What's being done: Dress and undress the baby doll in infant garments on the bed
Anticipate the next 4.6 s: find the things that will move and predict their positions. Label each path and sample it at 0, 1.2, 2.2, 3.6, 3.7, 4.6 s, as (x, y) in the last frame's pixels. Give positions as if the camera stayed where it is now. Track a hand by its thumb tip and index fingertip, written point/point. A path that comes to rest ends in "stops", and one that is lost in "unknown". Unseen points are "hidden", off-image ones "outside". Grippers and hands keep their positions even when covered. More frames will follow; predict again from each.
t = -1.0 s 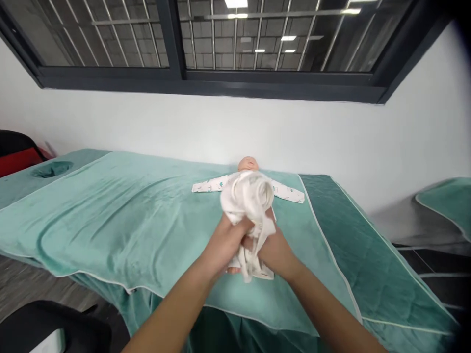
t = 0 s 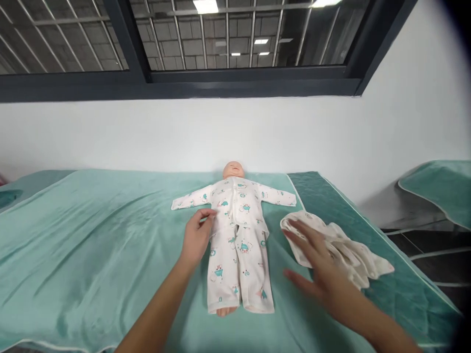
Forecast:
printed white pajama top: (235, 204) (237, 211) stops
left hand: (214, 214)/(217, 213) (232, 179)/(236, 176) (230, 182)/(240, 180) stops
right hand: (291, 262)/(286, 228) (239, 183)/(236, 179) (239, 184)/(238, 177) (239, 185)/(237, 178) stops

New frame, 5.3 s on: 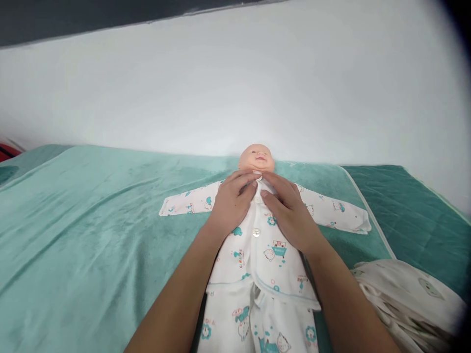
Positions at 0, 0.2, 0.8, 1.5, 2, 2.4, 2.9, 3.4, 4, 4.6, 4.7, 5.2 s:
left hand: (254, 183)/(266, 177) (255, 183)/(265, 176) (257, 180)/(261, 181) (257, 179)/(257, 181) (255, 180)/(256, 182) (253, 180)/(255, 182) (254, 187)/(256, 184) (254, 183)/(257, 181) (252, 181)/(256, 179) (254, 180)/(255, 184) stops
right hand: (266, 192)/(260, 175) (266, 192)/(260, 176) (265, 193)/(259, 177) (266, 192)/(259, 182) (267, 192)/(259, 186) (268, 192)/(256, 187) (268, 192)/(256, 187) (267, 188)/(259, 178) (259, 182)/(259, 182) stops

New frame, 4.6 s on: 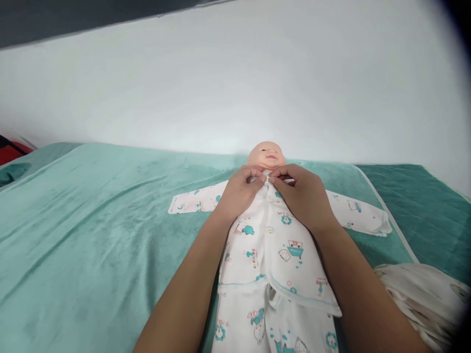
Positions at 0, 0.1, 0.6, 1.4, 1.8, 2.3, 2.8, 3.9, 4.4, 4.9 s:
left hand: (266, 177)/(267, 181) (266, 178)/(267, 182) (267, 176)/(267, 184) (268, 177)/(268, 185) (269, 176)/(271, 177) (269, 177)/(273, 176) (271, 178)/(277, 171) (269, 180)/(276, 180) (269, 180)/(276, 178) (270, 181)/(274, 175)
right hand: (274, 178)/(271, 179) (275, 178)/(271, 179) (274, 180)/(271, 182) (275, 179)/(269, 180) (276, 176)/(272, 175) (276, 179)/(273, 176) (278, 174)/(278, 173) (275, 177)/(276, 176) (276, 179)/(273, 177) (276, 173)/(274, 179)

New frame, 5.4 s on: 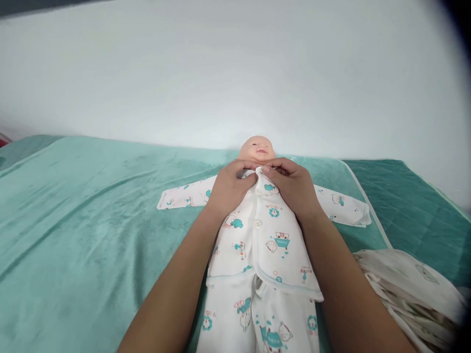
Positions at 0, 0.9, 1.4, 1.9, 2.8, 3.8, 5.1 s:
left hand: (256, 175)/(263, 170) (254, 170)/(252, 170) (254, 182)/(258, 187) (257, 194)/(261, 191) (259, 195)/(256, 197) (257, 203)/(264, 190) (259, 226)/(252, 228)
right hand: (265, 169)/(263, 169) (266, 171)/(264, 166) (272, 178)/(265, 175) (279, 204)/(268, 195) (280, 204)/(267, 195) (275, 210)/(265, 195) (261, 233)/(262, 232)

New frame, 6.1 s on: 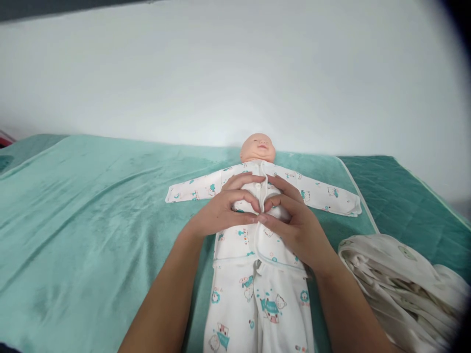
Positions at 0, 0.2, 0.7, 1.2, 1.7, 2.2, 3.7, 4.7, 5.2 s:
printed white pajama top: (260, 220) (260, 220) (296, 195) (218, 225) (215, 213) (220, 212) (225, 223) (298, 206) (295, 211)
left hand: (260, 219)/(260, 215) (261, 218)/(257, 216) (212, 177)/(213, 172) (221, 178)/(231, 170) (207, 178)/(218, 175) (208, 179)/(213, 181) (219, 191)/(218, 177) (283, 193)/(286, 190) (297, 187)/(296, 179)
right hand: (260, 215)/(265, 214) (262, 211)/(266, 213) (311, 188)/(316, 179) (290, 173)/(282, 167) (286, 168)/(279, 156) (215, 187)/(216, 182) (223, 185)/(222, 176) (306, 189)/(303, 179) (307, 188)/(303, 179)

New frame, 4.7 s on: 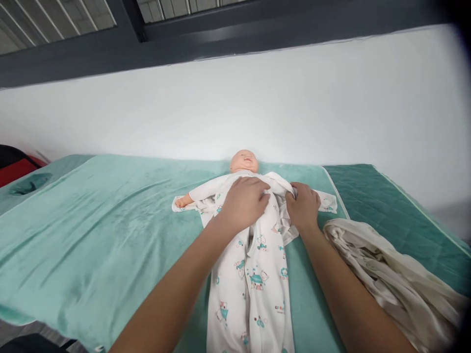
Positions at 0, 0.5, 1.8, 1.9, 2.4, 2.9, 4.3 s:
printed white pajama top: (286, 209) (285, 215) (278, 212) (279, 211) (286, 197) stops
printed white pajama pants: (249, 273) (249, 273) (249, 273) (249, 273) (249, 273) (230, 252) (238, 297)
left hand: (263, 195)/(267, 193) (282, 192)/(282, 186) (259, 182)/(266, 177) (260, 182)/(267, 177) (274, 196)/(277, 188) (215, 189)/(215, 184) (210, 220)/(214, 214)
right hand: (290, 193)/(288, 186) (290, 193)/(288, 186) (297, 189)/(299, 186) (298, 189)/(301, 183) (313, 191)/(315, 181) (259, 196)/(253, 188) unknown

